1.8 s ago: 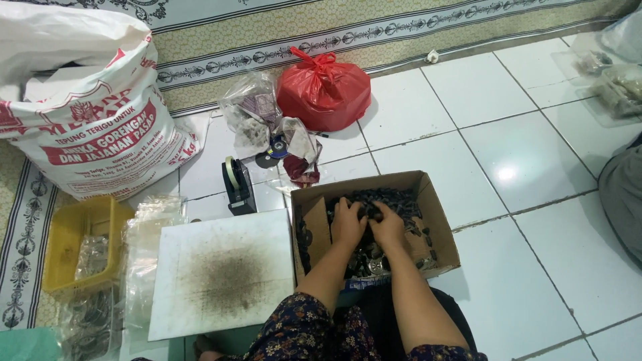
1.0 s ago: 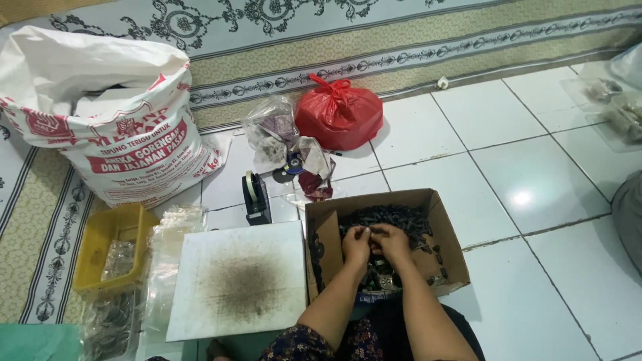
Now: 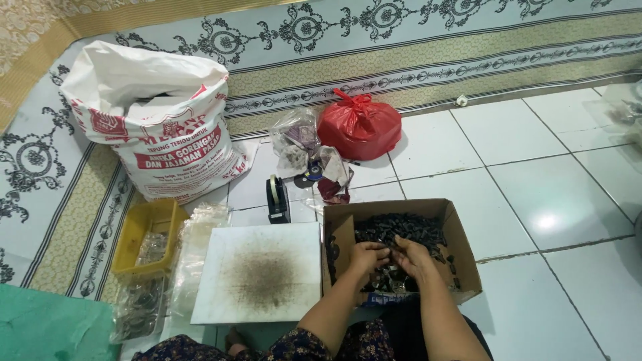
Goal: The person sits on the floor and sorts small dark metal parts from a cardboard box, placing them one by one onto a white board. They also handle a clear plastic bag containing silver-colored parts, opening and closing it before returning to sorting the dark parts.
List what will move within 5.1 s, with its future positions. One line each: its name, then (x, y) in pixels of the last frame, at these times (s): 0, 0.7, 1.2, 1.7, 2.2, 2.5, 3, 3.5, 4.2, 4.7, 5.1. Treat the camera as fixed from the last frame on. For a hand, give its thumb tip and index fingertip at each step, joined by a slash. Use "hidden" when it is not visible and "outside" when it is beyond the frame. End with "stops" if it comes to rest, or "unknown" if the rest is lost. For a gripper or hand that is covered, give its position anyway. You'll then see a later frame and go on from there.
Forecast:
small dark metal part: hidden hidden (290, 276) (295, 280) (303, 285) (302, 281) (289, 255) (294, 245) (287, 247) stops
left hand: (389, 250)/(383, 245) (295, 272)/(290, 263) (294, 282)/(292, 274) (299, 283)/(297, 277) (304, 285)/(303, 279) (302, 281)/(301, 276) (285, 260)/(287, 251) (290, 258)/(291, 240) (350, 259)/(353, 252) (376, 246)/(377, 250) (378, 249)/(378, 250)
right hand: (394, 236)/(395, 237) (324, 264)/(329, 255) (292, 276)/(295, 267) (302, 282)/(300, 275) (307, 288)/(308, 279) (306, 281)/(308, 273) (298, 253)/(300, 250) (302, 248)/(303, 241) (364, 233)/(363, 226) (387, 245)/(384, 242) (386, 248)/(387, 246)

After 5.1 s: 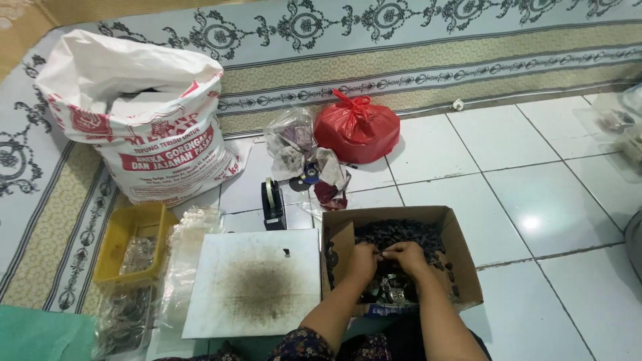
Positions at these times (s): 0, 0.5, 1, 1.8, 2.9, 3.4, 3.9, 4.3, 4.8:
small dark metal part: hidden hidden hidden (299, 289) (299, 294) (302, 298) (286, 268) (280, 264) (287, 259)
left hand: (376, 254)/(377, 254) (371, 258)/(372, 256) (335, 278)/(335, 279) (300, 295)/(300, 287) (303, 292)/(304, 288) (303, 294)/(304, 290) (279, 275)/(280, 264) (283, 272)/(277, 252) (283, 278)/(277, 262)
right hand: (384, 253)/(385, 251) (375, 247)/(375, 247) (351, 260)/(355, 258) (305, 281)/(306, 277) (300, 289)/(303, 284) (302, 293)/(305, 288) (295, 266)/(296, 260) (294, 260)/(294, 255) (297, 261)/(298, 254)

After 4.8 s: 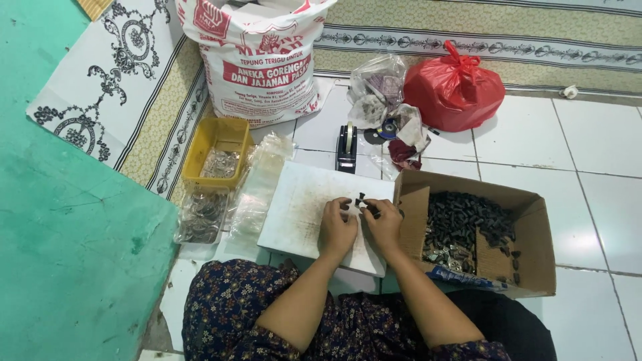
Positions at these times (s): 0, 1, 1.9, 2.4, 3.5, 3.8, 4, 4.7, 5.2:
left hand: (353, 218)/(350, 202) (444, 228)/(445, 227) (452, 228)/(445, 228) (463, 232)/(451, 224) (433, 269)/(436, 268) (432, 271)/(437, 268) (427, 262)/(428, 260) (434, 254)/(431, 248) (435, 244)/(435, 233)
right hand: (363, 208)/(366, 201) (452, 232)/(450, 225) (444, 237)/(450, 227) (451, 231)/(452, 220) (482, 246)/(481, 254) (454, 258)/(460, 257) (445, 263)/(448, 261) (456, 240)/(454, 238) (445, 234)/(441, 227)

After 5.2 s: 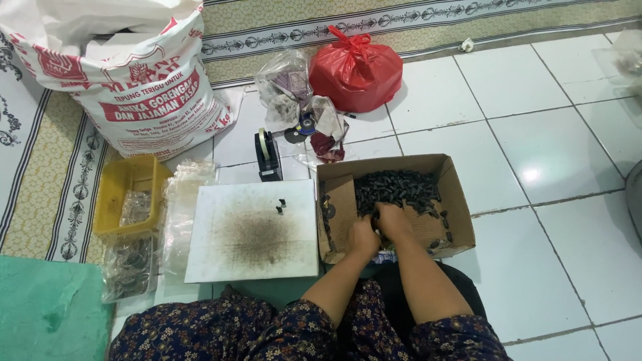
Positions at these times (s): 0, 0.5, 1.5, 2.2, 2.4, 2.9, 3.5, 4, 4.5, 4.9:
left hand: (370, 232)/(370, 220) (372, 231)/(371, 220) (375, 219)/(371, 217) (360, 223)/(357, 222) (326, 225)/(323, 222) (299, 244)/(300, 238) stops
right hand: (380, 218)/(377, 211) (382, 218)/(381, 216) (375, 222)/(375, 213) (404, 199)/(403, 198) (374, 207)/(377, 200) (306, 240)/(305, 230) (300, 240)/(296, 234) (304, 241)/(300, 234) stops

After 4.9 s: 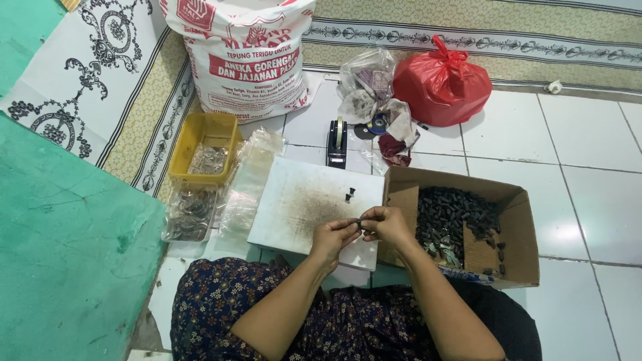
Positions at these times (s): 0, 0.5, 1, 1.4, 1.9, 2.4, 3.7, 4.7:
small dark metal part: (359, 224) (349, 209) (354, 206) stops
left hand: (360, 224)/(357, 221) (341, 210)/(342, 204) (343, 211)/(337, 196) (382, 216)/(384, 205) (441, 230)/(442, 226) (435, 225)/(439, 227) (415, 227)/(416, 221) (360, 217)/(359, 211)
right hand: (360, 224)/(360, 220) (354, 209)/(357, 206) (355, 209)/(357, 202) (392, 208)/(395, 202) (445, 227)/(443, 221) (453, 230)/(447, 222) (453, 210)/(451, 210) (364, 208)/(367, 207)

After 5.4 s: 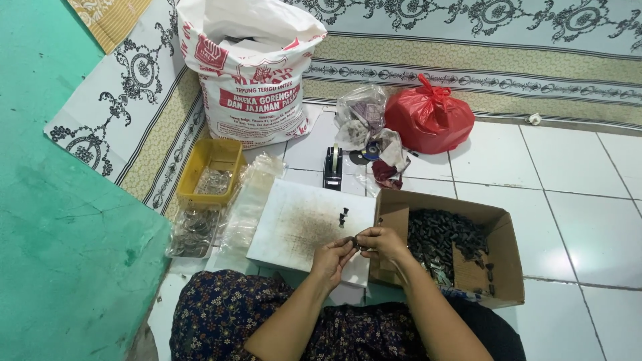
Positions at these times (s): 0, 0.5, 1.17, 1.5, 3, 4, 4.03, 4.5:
small dark metal part: (355, 243) (343, 232) stops
left hand: (353, 242)/(352, 239) (342, 231)/(340, 230) (334, 231)/(333, 221) (335, 233)/(334, 222) (428, 231)/(436, 229) (425, 255)/(423, 254) (422, 254)/(419, 251) (377, 251)/(376, 242)
right hand: (354, 240)/(357, 239) (343, 235)/(346, 231) (347, 231)/(347, 227) (349, 231)/(348, 227) (437, 237)/(433, 229) (442, 237)/(441, 238) (439, 236)/(438, 236) (386, 237)/(386, 240)

